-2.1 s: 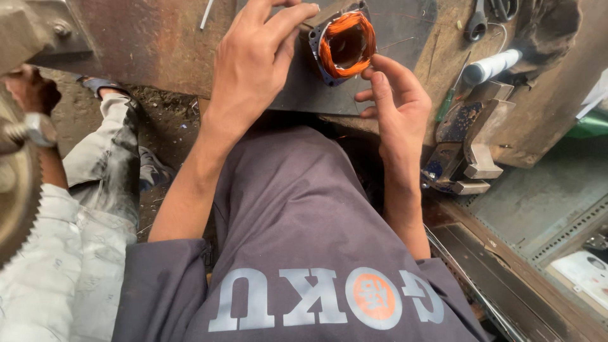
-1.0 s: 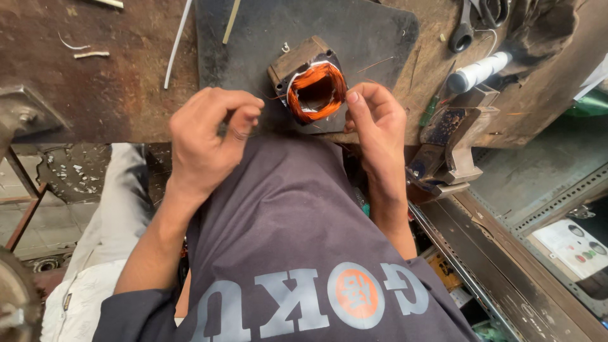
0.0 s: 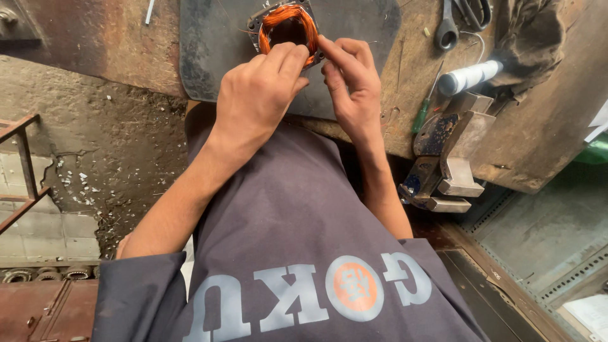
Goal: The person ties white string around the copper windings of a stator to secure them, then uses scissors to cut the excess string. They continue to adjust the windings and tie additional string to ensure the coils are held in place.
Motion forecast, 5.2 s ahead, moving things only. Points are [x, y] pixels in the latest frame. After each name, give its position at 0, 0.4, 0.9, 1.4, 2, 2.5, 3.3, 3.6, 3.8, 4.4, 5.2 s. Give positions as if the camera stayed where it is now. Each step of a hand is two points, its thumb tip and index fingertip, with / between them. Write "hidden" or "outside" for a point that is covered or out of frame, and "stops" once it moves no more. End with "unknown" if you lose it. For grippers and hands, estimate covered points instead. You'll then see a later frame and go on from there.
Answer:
stator with copper windings: [286, 32] [285, 32] [288, 40] [286, 51] [283, 52] [285, 47] [285, 47] [285, 47] [285, 47] [285, 47] [297, 69]
left hand: [309, 78]/[305, 42] [305, 66]/[308, 47] [288, 104]/[313, 85] [303, 101]/[309, 96] [304, 104]/[311, 95] [297, 109]/[305, 99] [305, 108]/[319, 97] [292, 140]/[314, 132] [298, 142]/[316, 137] [296, 185]/[305, 183] [282, 90]/[297, 86]
right hand: [315, 49]/[310, 15] [318, 72]/[315, 26] [308, 120]/[314, 107] [325, 153]/[326, 145] [340, 150]/[352, 132] [317, 141]/[320, 134] [317, 165]/[330, 158] [326, 147]/[331, 141] [340, 131]/[331, 119] [297, 98]/[284, 101] [332, 181]/[333, 172]

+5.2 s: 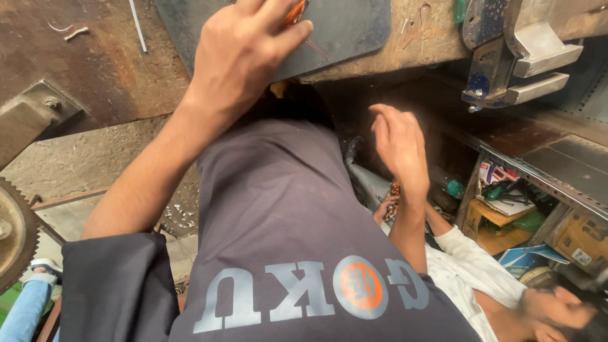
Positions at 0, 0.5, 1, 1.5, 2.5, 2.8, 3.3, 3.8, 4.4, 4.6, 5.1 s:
stator with copper windings: [290, 11] outside stops
left hand: [284, 42]/[297, 30] [308, 44]/[322, 21] [288, 70]/[289, 62] [294, 39]/[308, 37] [292, 75]/[284, 66] [323, 71]/[324, 67] [295, 78]/[288, 71] [329, 80]/[322, 79] [285, 113]/[278, 107] [301, 128]/[296, 124] [292, 29]/[303, 19]
right hand: [379, 116]/[376, 106] [300, 49]/[297, 37] [340, 96]/[321, 70] [324, 26]/[325, 16] [344, 51]/[343, 61] [322, 90]/[317, 91] [331, 56]/[332, 58] [322, 59]/[313, 57] [385, 76]/[388, 70] [382, 54]/[380, 37] [326, 75]/[310, 62]

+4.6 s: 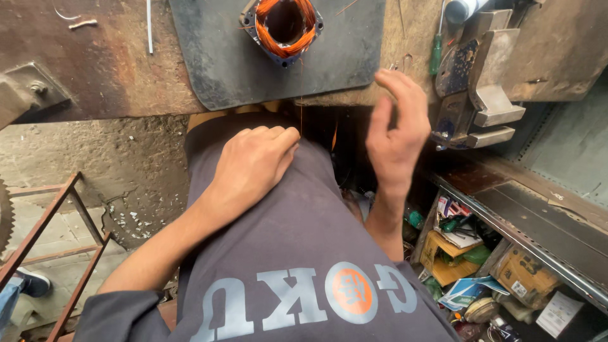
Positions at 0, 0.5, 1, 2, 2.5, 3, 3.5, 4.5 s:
stator with copper windings: [283, 26] [283, 26] [283, 26] [273, 14] [249, 6] [249, 25] [239, 24] [239, 64]
left hand: [294, 149]/[289, 144] [299, 60]/[309, 53] [309, 84]/[320, 78] outside outside outside outside [168, 111]/[144, 94]
right hand: [373, 94]/[373, 80] [321, 104]/[308, 90] [367, 70]/[338, 54] outside outside outside outside outside

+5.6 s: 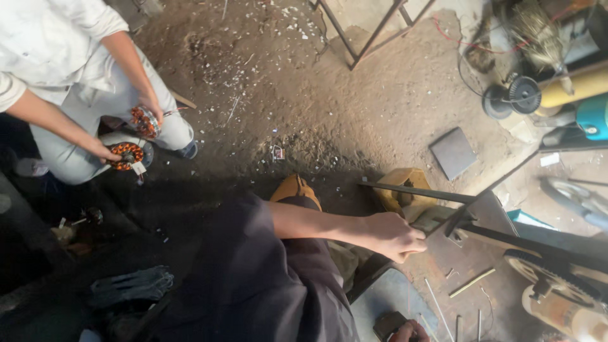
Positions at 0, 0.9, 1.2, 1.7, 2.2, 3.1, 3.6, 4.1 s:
stator with copper windings: [396, 329] outside stops
left hand: [410, 250]/[412, 246] [401, 310]/[413, 300] [397, 285]/[413, 278] [403, 291]/[417, 290] [409, 290]/[418, 290] [408, 253]/[409, 249] [411, 253]/[420, 248] [399, 284]/[407, 281]
right hand: [417, 308]/[418, 307] [398, 323]/[402, 324] [391, 317]/[397, 318] [396, 300]/[405, 301] [399, 296]/[406, 296] [406, 288]/[410, 289] [405, 283]/[411, 281] [400, 294]/[412, 294]

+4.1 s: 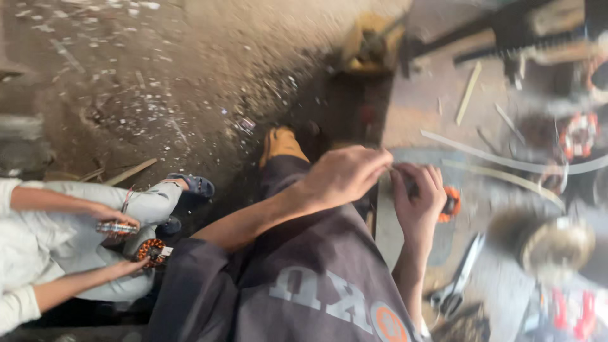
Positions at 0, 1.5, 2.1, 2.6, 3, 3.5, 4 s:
left hand: [381, 173]/[384, 164] [353, 239]/[370, 250] [342, 236]/[358, 248] [343, 210]/[353, 220] [346, 200]/[353, 209] [335, 201]/[338, 209] [312, 205]/[315, 226]
right hand: [395, 174]/[403, 166] [327, 252]/[327, 249] [332, 238]/[341, 242] [347, 234]/[353, 245] [336, 224]/[337, 231] [298, 267]/[297, 267] [360, 198]/[362, 193]

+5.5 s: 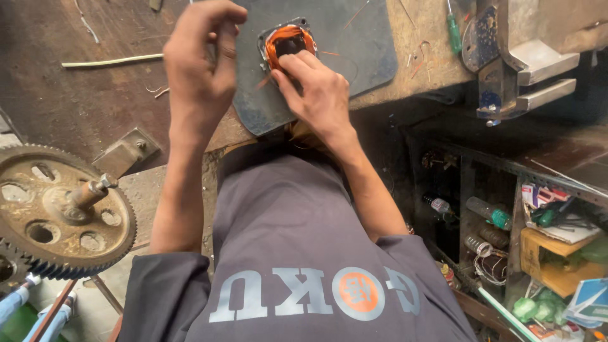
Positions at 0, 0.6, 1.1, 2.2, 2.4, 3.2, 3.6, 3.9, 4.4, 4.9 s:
stator with copper windings: [289, 49] [302, 60] [301, 67] [298, 67] [299, 68] [299, 50] [290, 59] [289, 57] [294, 59] [294, 44]
left hand: [237, 26]/[245, 13] [284, 87]/[286, 82] [279, 90]/[286, 78] [285, 75]/[284, 55] [292, 57]/[289, 40] [284, 38]/[282, 32] [311, 92]/[299, 73] [307, 84]/[302, 70] [320, 89]/[255, 79] [283, 79]/[258, 8]
right hand: [277, 75]/[282, 65] [302, 97]/[300, 87] [295, 103]/[299, 82] [311, 79]/[310, 58] [308, 54]/[302, 31] [301, 41]/[295, 28] [322, 63]/[308, 55] [319, 62]/[308, 65] [335, 43]/[326, 20] [414, 75]/[416, 68]

